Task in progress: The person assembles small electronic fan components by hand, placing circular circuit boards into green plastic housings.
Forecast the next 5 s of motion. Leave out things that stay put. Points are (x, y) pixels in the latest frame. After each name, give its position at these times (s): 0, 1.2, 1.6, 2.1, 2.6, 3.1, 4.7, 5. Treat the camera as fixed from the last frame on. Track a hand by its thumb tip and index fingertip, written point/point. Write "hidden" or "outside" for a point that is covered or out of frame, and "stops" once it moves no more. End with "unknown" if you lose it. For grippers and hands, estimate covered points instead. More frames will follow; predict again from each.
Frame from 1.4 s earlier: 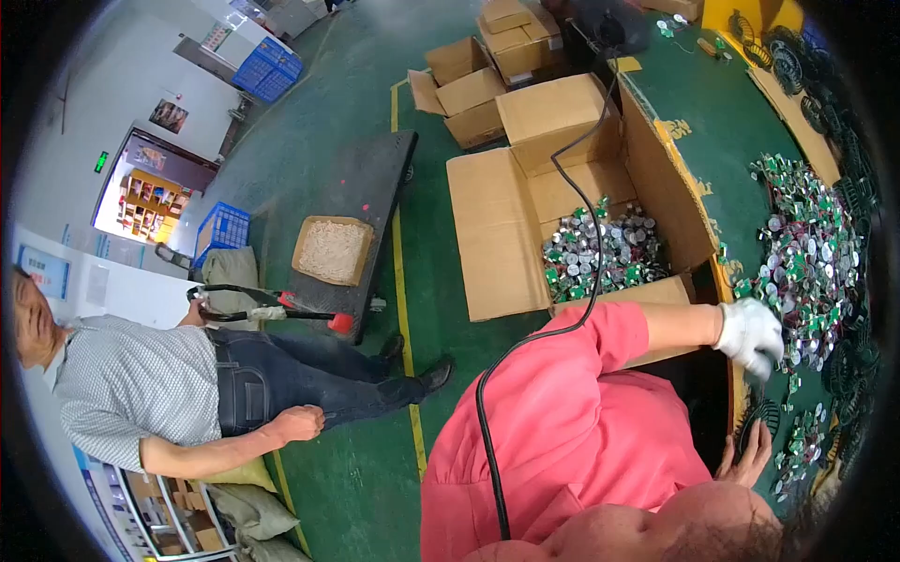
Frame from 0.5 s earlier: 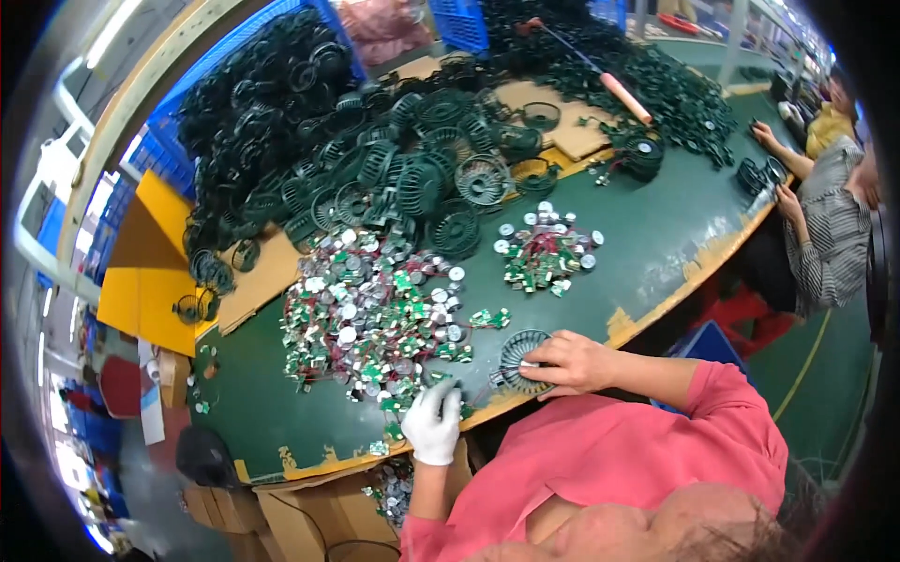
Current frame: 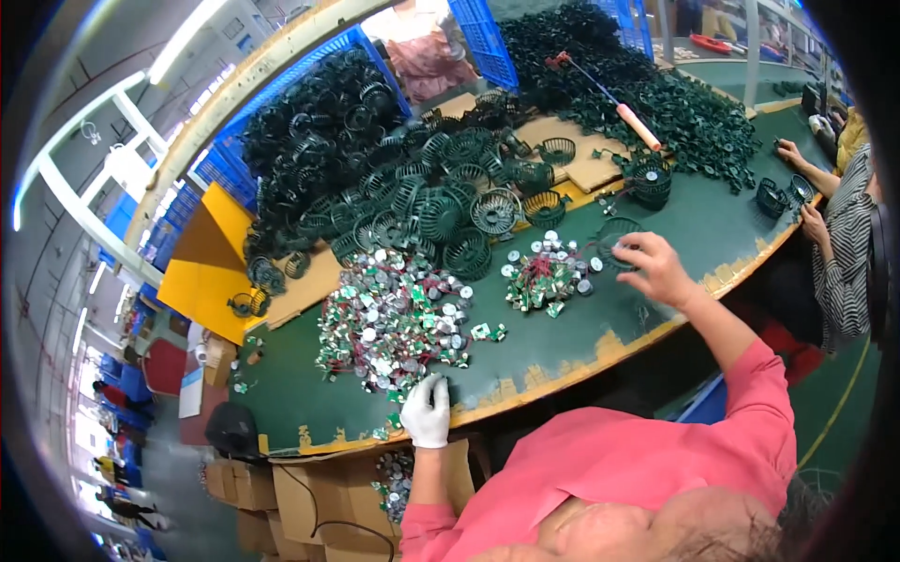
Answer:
green fan housing with motor: (619, 244) (673, 212) stops
left hand: (441, 382)/(435, 377) (437, 377)/(420, 363) (442, 385)/(426, 373) stops
right hand: (622, 281)/(618, 254) (609, 220)/(603, 187) (536, 74)/(524, 38) outside outside outside outside outside

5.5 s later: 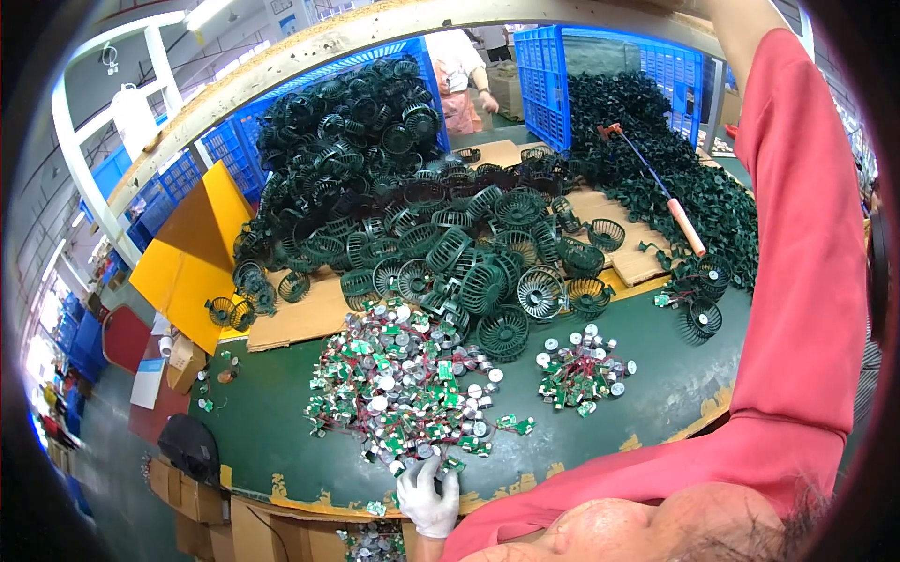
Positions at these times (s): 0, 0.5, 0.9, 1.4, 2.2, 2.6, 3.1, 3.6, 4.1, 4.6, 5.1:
green plastic fan housing: (588, 296) (588, 296) (588, 296) (588, 296) (588, 296) (588, 296) (588, 296) (588, 296) (588, 296) (585, 294) (576, 448)
silver motor with circuit board: hidden hidden hidden hidden hidden hidden (453, 373) (442, 401) (534, 462) (486, 458) (505, 490)
left hand: (452, 473)/(436, 460) (452, 473)/(437, 458) (452, 471)/(437, 458) (449, 471)/(433, 457) (423, 466)/(419, 456) (480, 416)/(481, 400) (461, 382)/(449, 370) (450, 414)/(436, 399) (528, 459)/(534, 454) (490, 459)/(489, 449) (499, 490)/(500, 477)

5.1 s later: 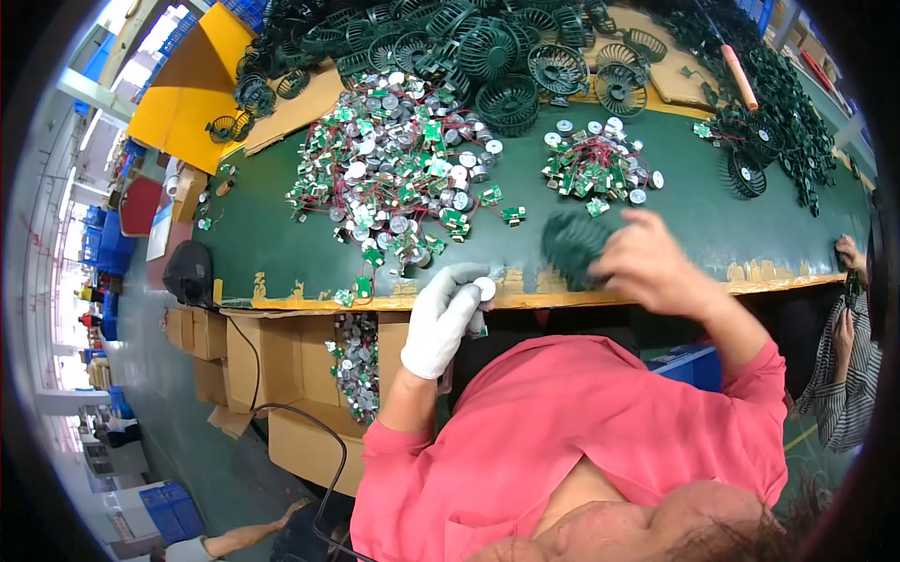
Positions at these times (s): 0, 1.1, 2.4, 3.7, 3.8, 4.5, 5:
green plastic fan housing: (575, 247) (565, 263) (732, 208) (760, 250) (760, 250) hidden hidden
green plastic fan housing: (620, 90) (620, 90) (620, 90) (566, 269) (571, 264) (573, 235) (569, 240)
silver motor with circuit board: (484, 289) (567, 265) (727, 209) hidden hidden hidden hidden
silver motor with circuit board: hidden hidden (461, 163) (440, 223) (415, 242) (395, 249) (401, 253)
left hand: (474, 285)/(482, 272) (558, 317)/(552, 248) (463, 182)/(455, 175) (430, 235)/(428, 206) (404, 250)/(389, 206) (379, 257)/(361, 219) (387, 263)/(368, 223)
right hand: (615, 284)/(605, 267) (572, 278)/(579, 264) (726, 218)/(732, 207) (618, 253)/(605, 250) (621, 246)/(604, 243) (624, 236)/(603, 222) (619, 238)/(599, 226)

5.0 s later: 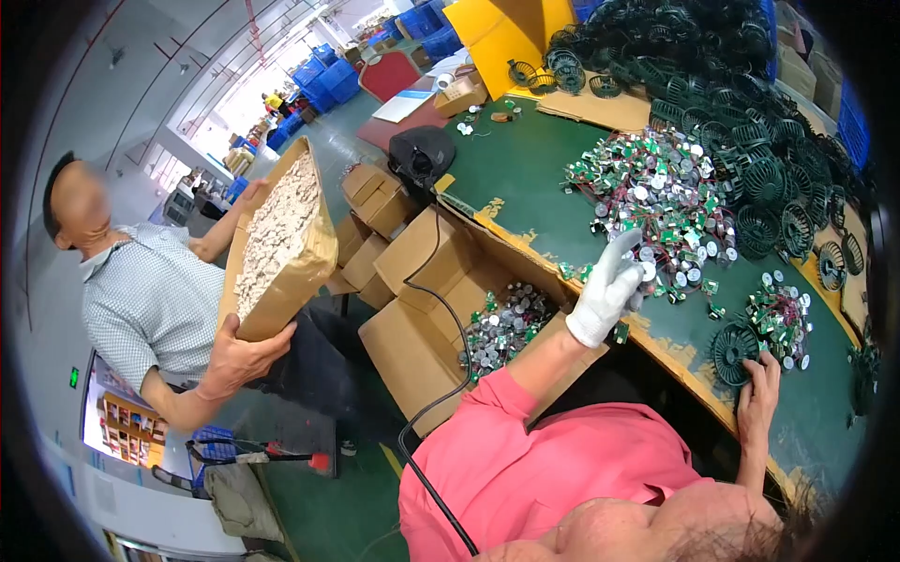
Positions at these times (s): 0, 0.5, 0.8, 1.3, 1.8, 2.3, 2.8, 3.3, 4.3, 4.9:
green plastic fan housing: (735, 354) (735, 350) (729, 361) (759, 345) (732, 367) (731, 361) (730, 360) (729, 360) (737, 353) (784, 393)
silver motor with circuit board: (645, 271) (654, 241) (674, 280) (742, 357) hidden hidden hidden hidden (737, 356) (785, 396)
left hand: (637, 269)/(635, 233) (643, 240)/(641, 209) (660, 277)/(669, 262) (719, 358)/(731, 326) (707, 388)/(742, 333) (699, 359)/(721, 335) (699, 358)/(716, 340) (697, 359)/(715, 339) (699, 361)/(716, 341) (696, 348)/(715, 321)
right hand: (755, 385)/(752, 364) (755, 384)/(753, 363) (747, 391)/(745, 369) (705, 383)/(728, 346) (726, 367)/(736, 359) (717, 365)/(732, 353) (711, 363)/(728, 353) (708, 366)/(726, 356) (704, 386)/(721, 361) (739, 423)/(760, 405)

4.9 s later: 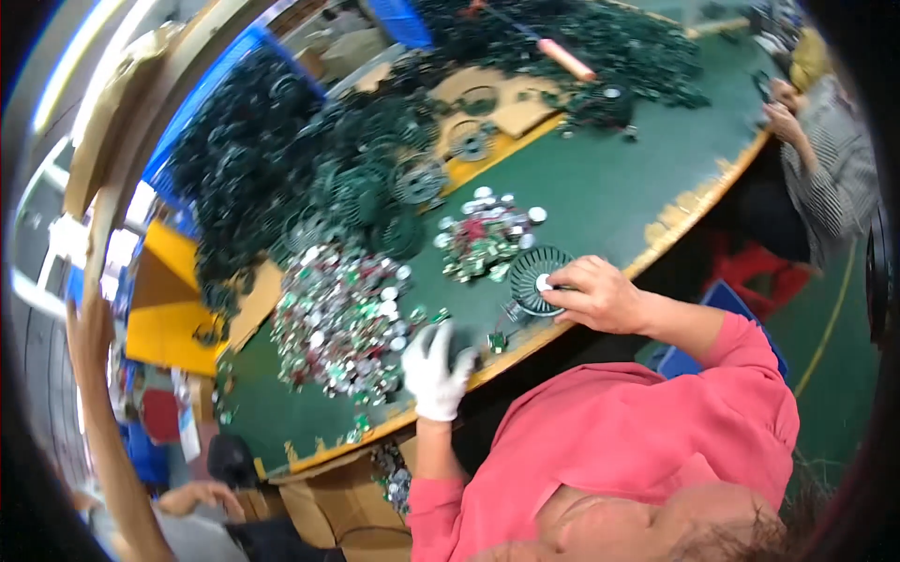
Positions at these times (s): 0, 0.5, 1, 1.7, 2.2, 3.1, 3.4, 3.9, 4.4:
green plastic fan housing: (541, 281) (657, 165) (651, 148) stops
silver motor with circuit board: (544, 282) (659, 163) (655, 145) stops
silver motor with circuit board: hidden hidden hidden hidden (462, 117) (380, 158) (439, 221) (447, 279) (456, 346)
left hand: (472, 349)/(451, 325) (473, 351)/(462, 332) (474, 347)/(464, 330) (475, 343)/(463, 328) (476, 348)/(465, 332) (489, 348)/(477, 324) (502, 350)/(495, 328) (445, 330)/(464, 307) (452, 337)/(464, 326)
right hand: (565, 319)/(554, 296) (663, 178)/(660, 164) (537, 230)/(522, 203) (486, 241)/(472, 224) (455, 135)/(453, 133) (373, 194)/(383, 187) (462, 263)/(449, 231) (461, 392)/(441, 381) (494, 159)/(495, 151)

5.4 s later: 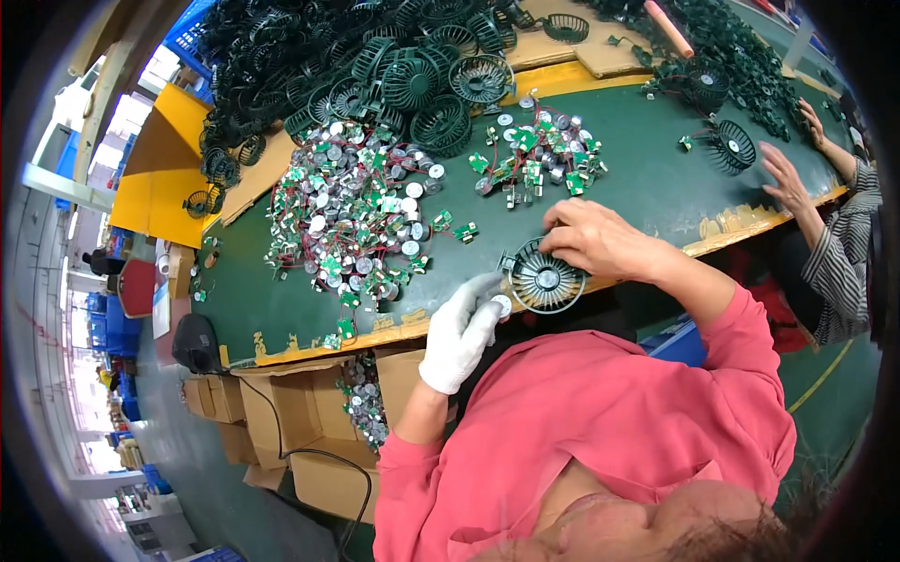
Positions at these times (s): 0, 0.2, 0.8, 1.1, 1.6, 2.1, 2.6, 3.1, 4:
green plastic fan housing: (565, 28) (565, 28) (565, 28) (565, 28) (565, 28) (565, 28) (589, 46) (536, 258) (533, 265)
silver motor with circuit board: (501, 305) (514, 304) (541, 276) (536, 276) (548, 266) (543, 276) (543, 276) hidden hidden
silver motor with circuit board: hidden hidden hidden hidden hidden (451, 182) (404, 191) (386, 289) (539, 265)
left hand: (496, 305)/(496, 279) (509, 302)/(502, 267) (523, 315)/(525, 273) (521, 311)/(520, 282) (501, 282)/(495, 253) (480, 202)/(476, 185) (403, 199)/(396, 181) (376, 285)/(388, 269) (530, 314)/(517, 257)
right hand: (559, 257)/(548, 251) (540, 312)/(525, 281) (552, 284)/(556, 275) (551, 284)/(551, 276) (550, 286)/(533, 266) (591, 75)/(586, 57) (578, 63)/(582, 58) (569, 308)/(555, 293) (545, 276)/(541, 260)

